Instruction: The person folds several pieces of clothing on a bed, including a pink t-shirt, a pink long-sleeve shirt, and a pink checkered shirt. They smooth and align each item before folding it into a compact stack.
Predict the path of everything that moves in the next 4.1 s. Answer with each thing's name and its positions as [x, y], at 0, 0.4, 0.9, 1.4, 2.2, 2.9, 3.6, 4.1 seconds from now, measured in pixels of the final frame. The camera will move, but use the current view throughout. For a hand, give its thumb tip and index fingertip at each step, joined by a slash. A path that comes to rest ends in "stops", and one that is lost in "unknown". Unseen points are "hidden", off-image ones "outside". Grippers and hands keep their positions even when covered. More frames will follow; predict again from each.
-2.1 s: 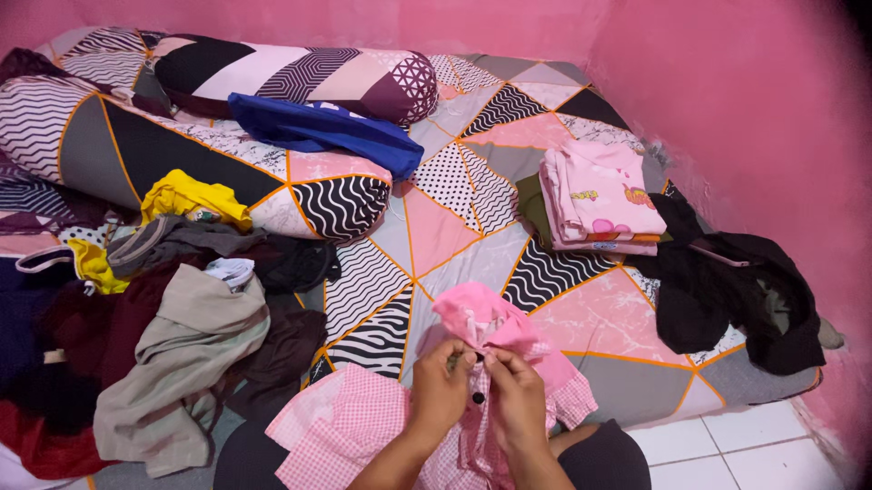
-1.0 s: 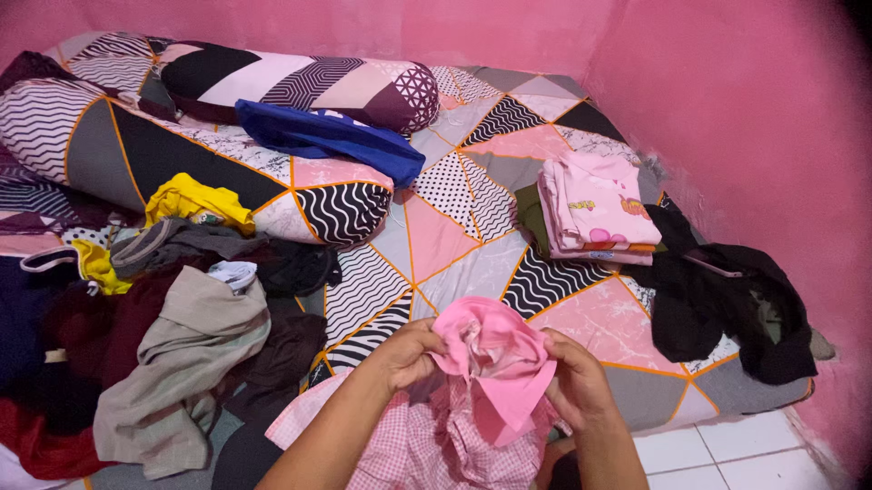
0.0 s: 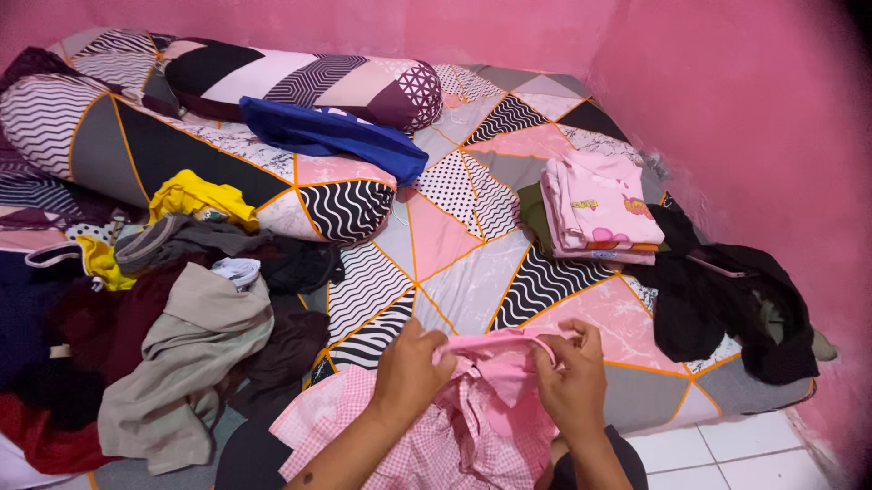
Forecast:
pink checkered shirt: [443, 429] [443, 425] [436, 327] [438, 258] [662, 163] [434, 350] [434, 352] [439, 320]
left hand: [453, 353]/[445, 339] [458, 404]/[479, 354] [420, 233]/[404, 208] [360, 162]/[331, 125] outside [277, 248]/[270, 240] [309, 256]/[287, 253] [264, 211]/[263, 208]
right hand: [537, 348]/[540, 339] [574, 310]/[557, 326] [591, 239]/[603, 238] [616, 197]/[621, 184] [565, 223]/[565, 208] [494, 296]/[508, 277] [614, 310]/[621, 331] [672, 252]/[673, 252]

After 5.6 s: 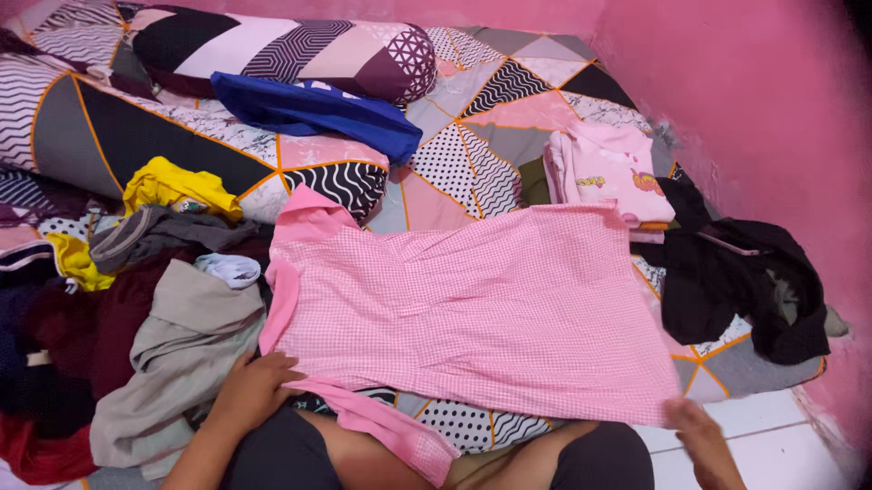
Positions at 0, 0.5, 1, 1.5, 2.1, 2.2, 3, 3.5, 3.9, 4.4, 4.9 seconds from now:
pink checkered shirt: [456, 313] [455, 315] [458, 291] [467, 288] [459, 286] [458, 286] [475, 310] [473, 317] [474, 304] [476, 313] [468, 321]
left hand: [292, 393]/[305, 373] [271, 397]/[289, 371] [288, 317]/[277, 302] [341, 333]/[335, 322] [310, 331]/[284, 312] [305, 332]/[284, 319] [314, 356]/[298, 342] [338, 349]/[309, 329] [343, 345]/[319, 327] [340, 372]/[336, 343] [375, 367]/[367, 338]
right hand: [662, 406]/[661, 395] [681, 395]/[677, 388] [632, 297]/[621, 303] [634, 313]/[633, 314] [628, 285]/[632, 263] [634, 284]/[640, 277] [650, 335]/[672, 331] [418, 250]/[417, 258] [415, 222]/[408, 216] [500, 319]/[483, 321] [521, 302]/[527, 293]

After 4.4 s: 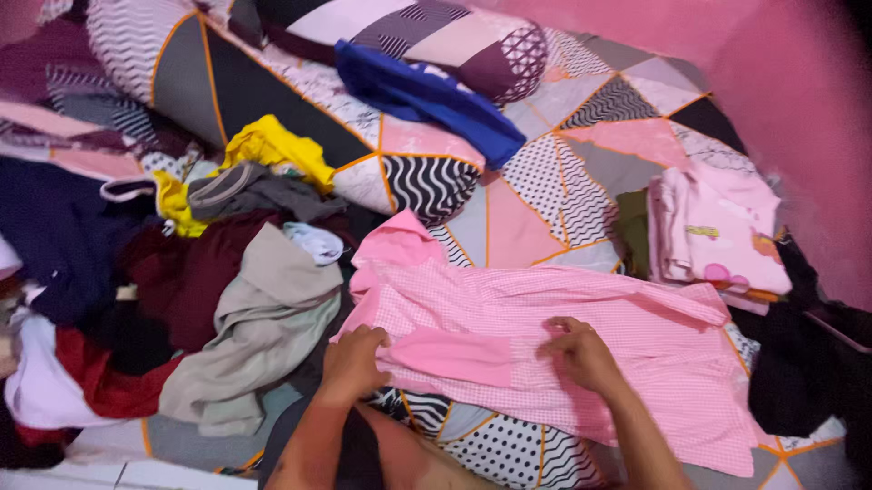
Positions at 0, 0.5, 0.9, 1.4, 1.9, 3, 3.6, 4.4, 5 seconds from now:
pink checkered shirt: [534, 343] [521, 347] [531, 345] [533, 348] [523, 363] [534, 372] [531, 365] [531, 367] [521, 356]
left hand: [385, 371]/[386, 340] [420, 374]/[415, 340] [428, 273]/[450, 244] [387, 271]/[389, 260] [358, 379]/[366, 356] [359, 371]/[358, 355] [378, 325]/[386, 327] [406, 297]/[401, 294] [474, 368]/[479, 328]
right hand: [555, 353]/[537, 351] [579, 339]/[585, 330] [611, 300]/[603, 277] [706, 375]/[697, 358] [688, 436]/[693, 408] [457, 358]/[468, 331] [450, 437]/[437, 421] [536, 346]/[530, 369] [556, 406]/[559, 405]

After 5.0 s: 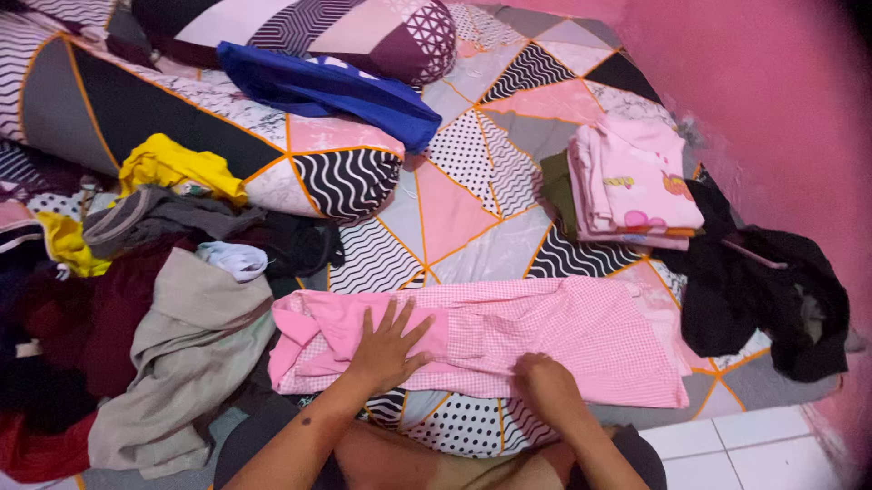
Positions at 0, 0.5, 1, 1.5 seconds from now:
left hand: [431, 358]/[432, 317] [436, 352]/[438, 314] [436, 351]/[437, 314] [456, 345]/[442, 304]
right hand: [517, 380]/[520, 378] [565, 330]/[568, 318] [618, 332]/[628, 338] [603, 338]/[638, 313]

